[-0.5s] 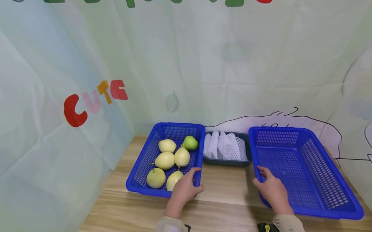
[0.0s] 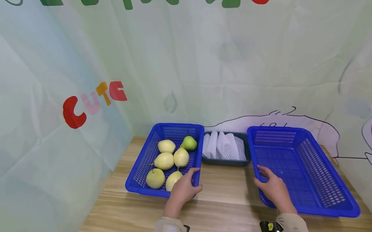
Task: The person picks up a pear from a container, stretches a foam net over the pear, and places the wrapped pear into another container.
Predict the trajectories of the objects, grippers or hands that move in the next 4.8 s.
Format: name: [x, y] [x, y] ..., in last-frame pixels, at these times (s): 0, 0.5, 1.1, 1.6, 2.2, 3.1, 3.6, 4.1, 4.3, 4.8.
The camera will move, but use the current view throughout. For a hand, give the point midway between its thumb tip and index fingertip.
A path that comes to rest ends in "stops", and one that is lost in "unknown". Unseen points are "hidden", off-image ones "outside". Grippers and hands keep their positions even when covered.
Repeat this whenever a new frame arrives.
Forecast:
yellow pear: [173, 181] [173, 181] [177, 184] [177, 177] [187, 157] [215, 146] [223, 150] [228, 160] [231, 167] [229, 173]

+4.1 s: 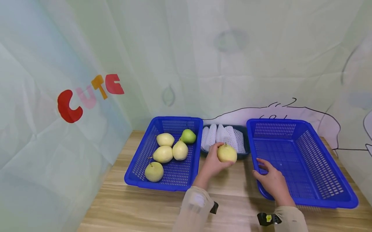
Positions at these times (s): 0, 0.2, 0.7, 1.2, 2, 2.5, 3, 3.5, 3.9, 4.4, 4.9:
yellow pear: [227, 154] [229, 161] [227, 166] stops
left hand: [221, 153] [222, 159] [221, 165] [221, 165] [191, 159] [191, 158] [191, 159] [191, 158] [196, 154] [217, 148] [215, 147]

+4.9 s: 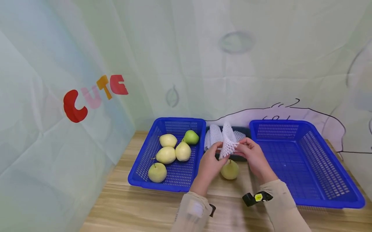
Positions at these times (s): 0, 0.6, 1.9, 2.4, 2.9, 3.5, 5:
white foam net sleeve: [228, 140] [226, 148] [227, 140] [229, 137] [229, 148] [230, 160] [229, 165]
left hand: [219, 148] [206, 145] [201, 145] [205, 147] [210, 150] [211, 157] [210, 165]
right hand: [229, 145] [235, 143] [237, 141] [239, 142] [234, 144] [232, 155] [234, 163]

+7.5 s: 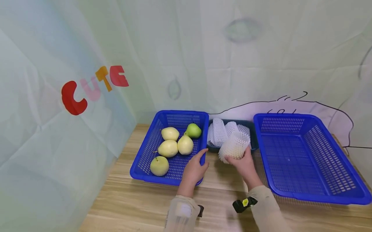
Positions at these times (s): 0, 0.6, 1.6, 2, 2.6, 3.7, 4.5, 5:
yellow pear: [233, 150] [269, 122] [285, 121] [282, 125] [276, 129] [271, 134] stops
white foam net sleeve: [234, 147] [271, 117] [290, 118] [285, 123] [277, 127] hidden [273, 131] [273, 131]
left hand: [200, 154] [201, 154] [201, 154] [200, 154] [201, 155] [200, 155] [199, 154] [162, 131]
right hand: [227, 149] [260, 122] [276, 121] [274, 126] [269, 131] unknown

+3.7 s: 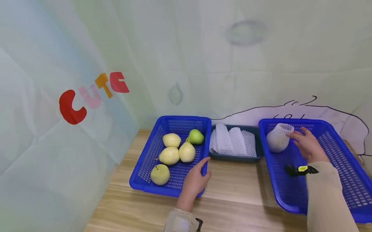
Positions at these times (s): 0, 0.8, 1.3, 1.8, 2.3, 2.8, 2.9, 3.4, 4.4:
yellow-green round pear: [160, 175] [160, 175] [160, 175] [160, 175] [162, 176] [173, 160] [175, 156] [182, 155] [195, 138]
left hand: [202, 163] [201, 162] [162, 138] [156, 165] [158, 168] [170, 158] [172, 155] [178, 152] [189, 132]

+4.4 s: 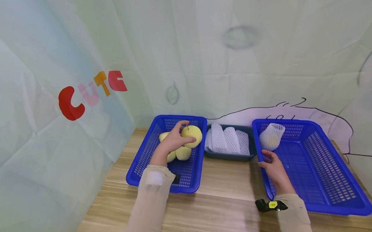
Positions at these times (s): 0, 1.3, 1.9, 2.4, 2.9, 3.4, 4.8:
yellow-green round pear: [191, 136] [232, 160] [231, 170] stops
white foam net sleeve: [231, 140] [231, 140] [231, 140] [231, 140] [231, 140] [231, 140] [236, 129]
left hand: [186, 130] [225, 155] [224, 165] [221, 158] [200, 159] [198, 157] [207, 149]
right hand: [254, 157] [252, 156] [251, 156] [252, 156] [252, 156] [233, 131] [240, 130]

